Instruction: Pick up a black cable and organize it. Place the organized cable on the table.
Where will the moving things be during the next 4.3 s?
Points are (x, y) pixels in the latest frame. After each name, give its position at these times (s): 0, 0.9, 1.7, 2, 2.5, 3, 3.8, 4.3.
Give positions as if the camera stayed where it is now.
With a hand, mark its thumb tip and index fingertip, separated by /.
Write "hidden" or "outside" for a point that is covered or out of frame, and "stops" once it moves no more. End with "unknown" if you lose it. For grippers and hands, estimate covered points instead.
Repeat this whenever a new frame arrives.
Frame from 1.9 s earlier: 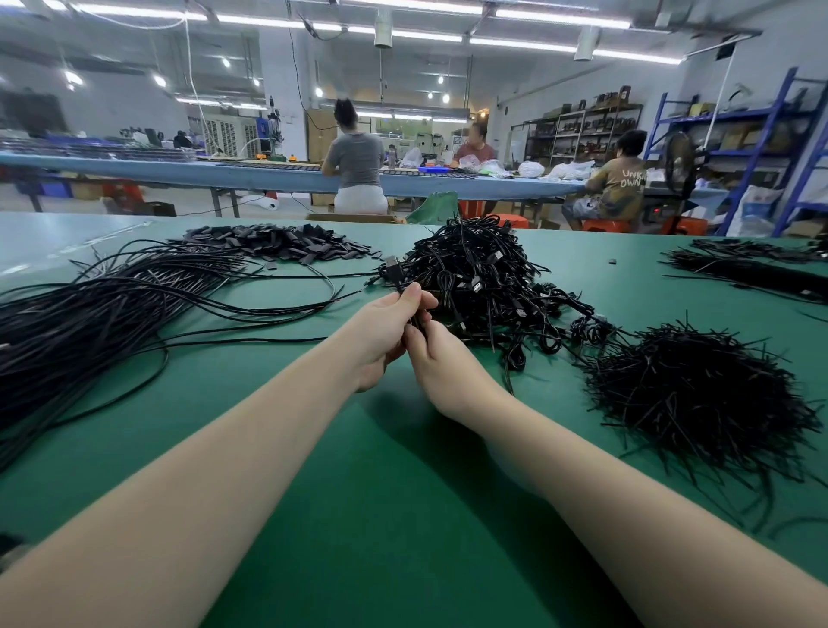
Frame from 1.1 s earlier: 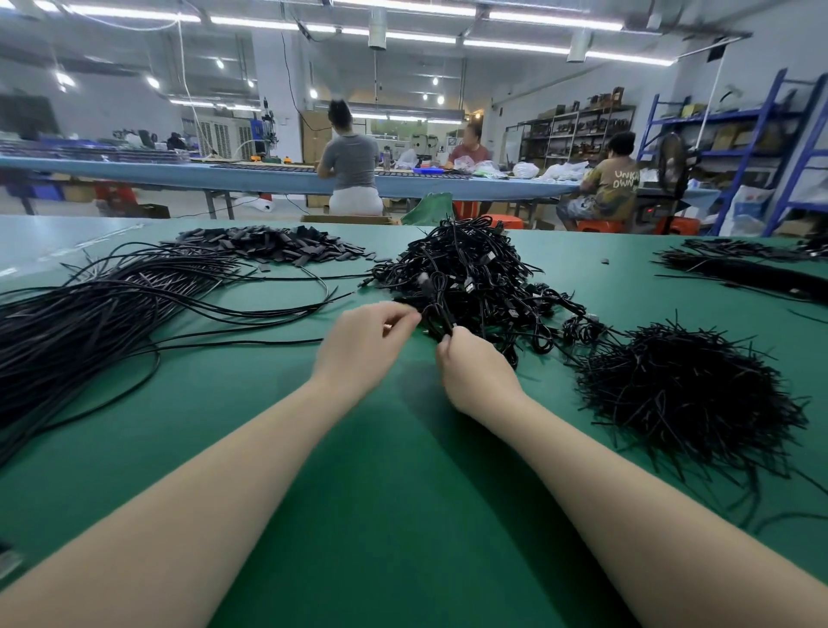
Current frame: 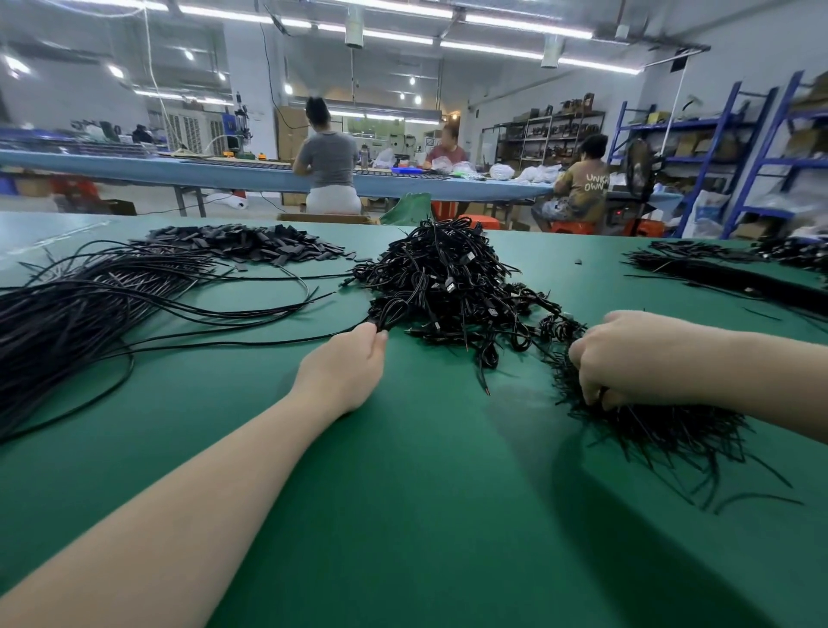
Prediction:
black USB cable: (380, 317) (377, 311) (378, 316) (423, 339) (404, 298) (385, 315) (394, 317) (398, 321)
black twist tie: hidden (519, 316) (380, 311) (405, 325) (413, 311) (392, 321) (403, 314) (405, 306)
left hand: (381, 327)/(366, 355) (375, 321)/(362, 350) (387, 325)/(374, 338) (406, 344)/(388, 344) (408, 307)/(409, 328) (394, 319)/(385, 350) (374, 329)/(407, 317) (403, 299)/(397, 301)
right hand: (594, 410)/(570, 405) (516, 319)/(516, 311) (383, 309)/(385, 315) (401, 316)/(408, 318) (410, 309)/(418, 312) (412, 334)/(406, 327) (411, 314)/(405, 316) (416, 310)/(410, 312)

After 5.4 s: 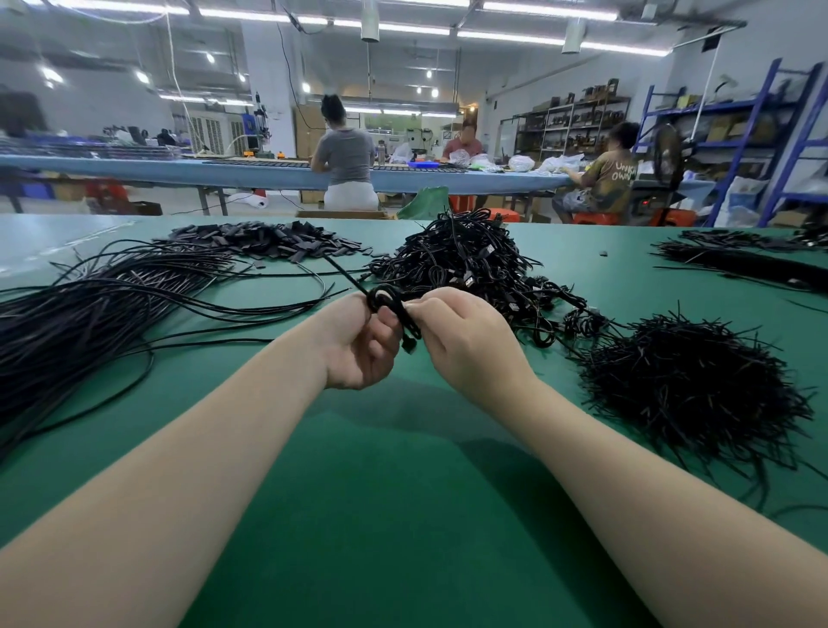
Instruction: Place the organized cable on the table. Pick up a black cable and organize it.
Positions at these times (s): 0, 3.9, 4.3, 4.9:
right hand: (421, 306)/(422, 315) (404, 359)/(396, 356) (403, 359)/(397, 357) (403, 306)/(392, 297)

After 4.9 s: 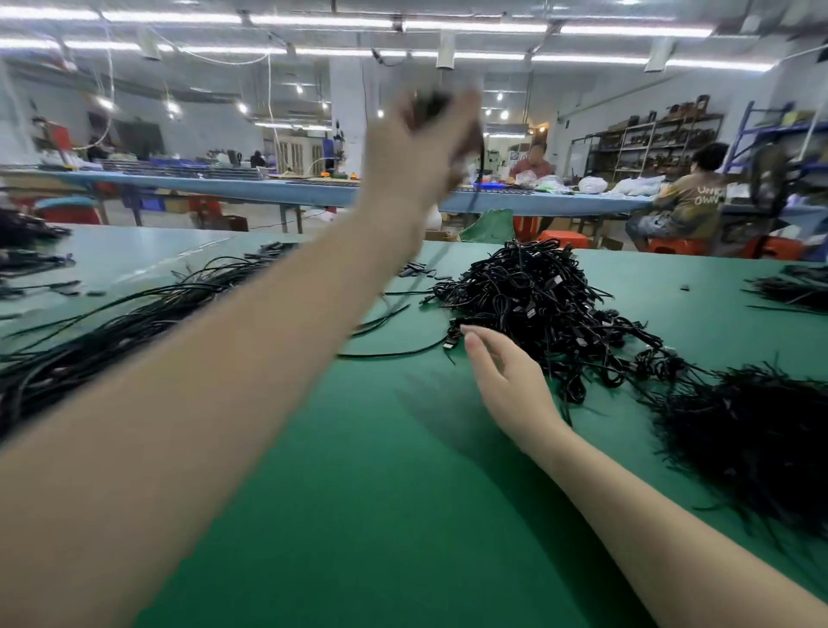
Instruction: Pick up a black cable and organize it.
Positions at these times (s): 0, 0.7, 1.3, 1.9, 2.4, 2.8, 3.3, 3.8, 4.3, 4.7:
black USB cable: (476, 181) (461, 251) (448, 296) (438, 311) (433, 291) (448, 265) (457, 359) (448, 369) (449, 362) (476, 359)
left hand: (482, 116)/(464, 130) (443, 161)/(461, 176) (498, 266)/(505, 326) (487, 288)/(495, 336) (469, 261)/(472, 306) (449, 211)/(476, 219) (467, 308)/(478, 327) (446, 326)/(460, 346) (447, 329)/(473, 345) (445, 342)/(431, 320)
right hand: (467, 334)/(456, 324) (470, 276)/(465, 320) (532, 251)/(540, 280) (507, 263)/(516, 308) (500, 290)/(500, 327) (459, 318)/(443, 343) (469, 352)/(462, 358) (455, 353)/(451, 387) (440, 370)/(450, 367) (486, 372)/(494, 391)

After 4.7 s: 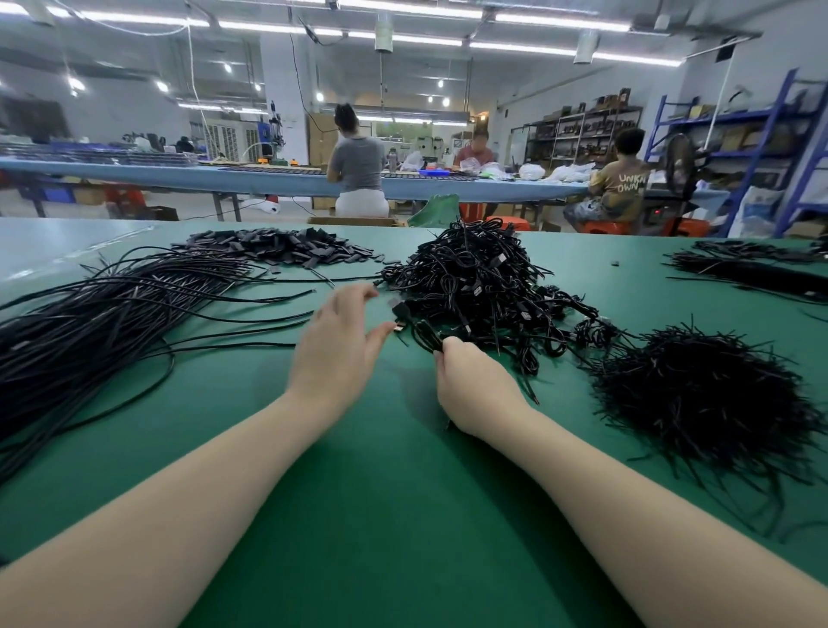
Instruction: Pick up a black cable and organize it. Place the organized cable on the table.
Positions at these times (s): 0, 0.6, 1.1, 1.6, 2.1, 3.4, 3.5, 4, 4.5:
black USB cable: (427, 338) (436, 343) (387, 314) (390, 313) (402, 331) (420, 328) (413, 323) (419, 316) (421, 342)
black twist tie: hidden hidden hidden (534, 282) (404, 339) (435, 333) (427, 339) (423, 340) (429, 335)
left hand: (394, 323)/(379, 300) (401, 347)/(400, 360) (384, 324)/(368, 354) (394, 323)/(379, 353) (411, 344)/(407, 335) (428, 328)/(421, 350) (422, 327)/(418, 344) (416, 324)/(416, 334) (408, 313)/(410, 335)
right hand: (437, 350)/(446, 368) (432, 321)/(453, 348) (645, 372)/(628, 367) (530, 290)/(533, 290) (403, 326)/(398, 321) (430, 331)/(438, 336) (425, 334)/(431, 341) (420, 340)/(420, 345) (441, 337)/(439, 338)

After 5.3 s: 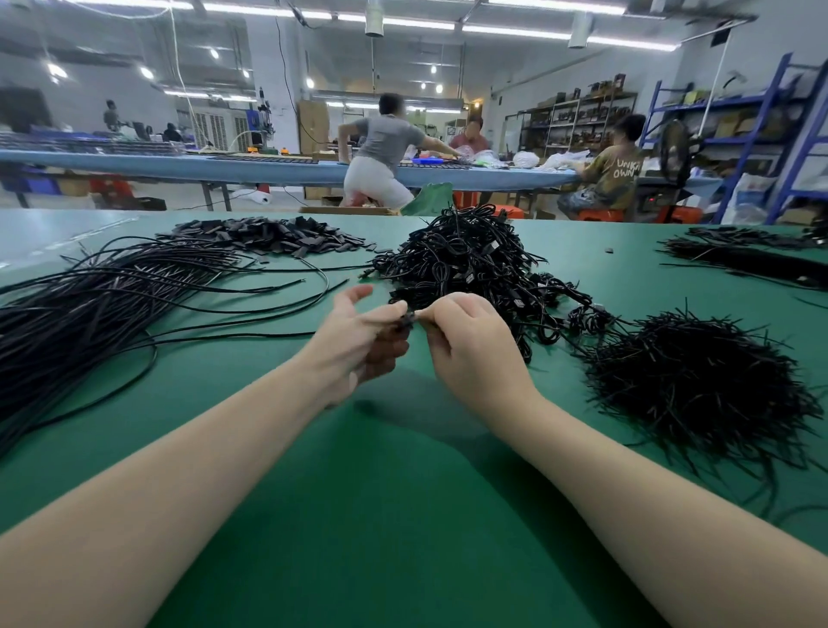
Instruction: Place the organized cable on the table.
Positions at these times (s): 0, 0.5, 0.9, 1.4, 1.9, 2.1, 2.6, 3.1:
black USB cable: (405, 321) (410, 324) (407, 331) (415, 316) (415, 322) (423, 333) stops
left hand: (405, 301)/(390, 289) (417, 330)/(425, 308) (412, 306)/(401, 288) (418, 316)/(424, 321) (405, 332)/(423, 290) (420, 331)/(426, 301) (417, 306)/(400, 292) (422, 338)/(429, 306)
right hand: (434, 322)/(431, 321) (434, 317)/(427, 314) (444, 326)/(434, 318) (442, 312)/(436, 310) (443, 314)/(437, 311) (445, 323)/(434, 312) (451, 320)/(443, 319) (447, 313)/(441, 311)

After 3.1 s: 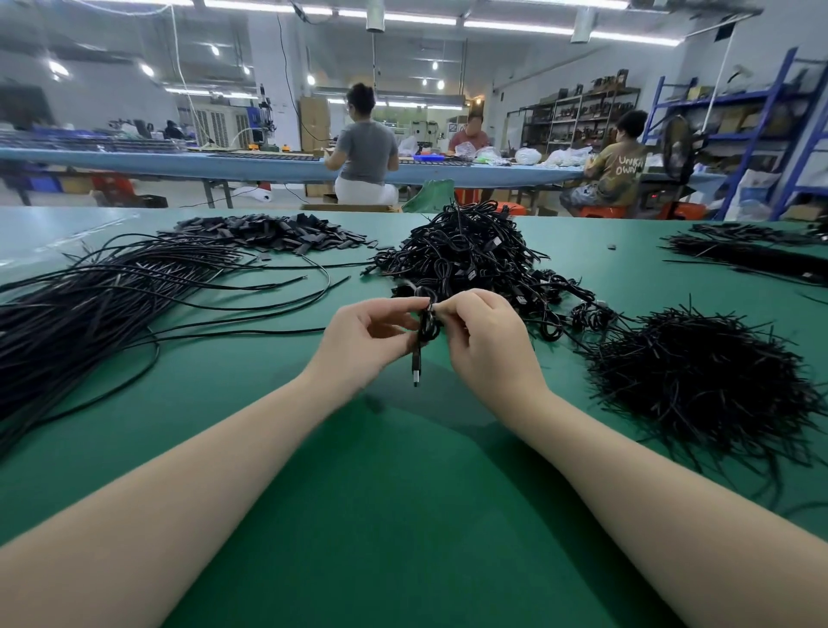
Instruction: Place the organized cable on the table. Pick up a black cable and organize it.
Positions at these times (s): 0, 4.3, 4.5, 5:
black USB cable: hidden (480, 280) (470, 335) (451, 349)
left hand: (424, 335)/(431, 303) (427, 100)/(430, 98) (393, 177)/(442, 195) (397, 236)/(420, 288)
right hand: (449, 310)/(443, 308) (462, 186)/(426, 220) (428, 244)/(428, 277) (422, 246)/(404, 276)

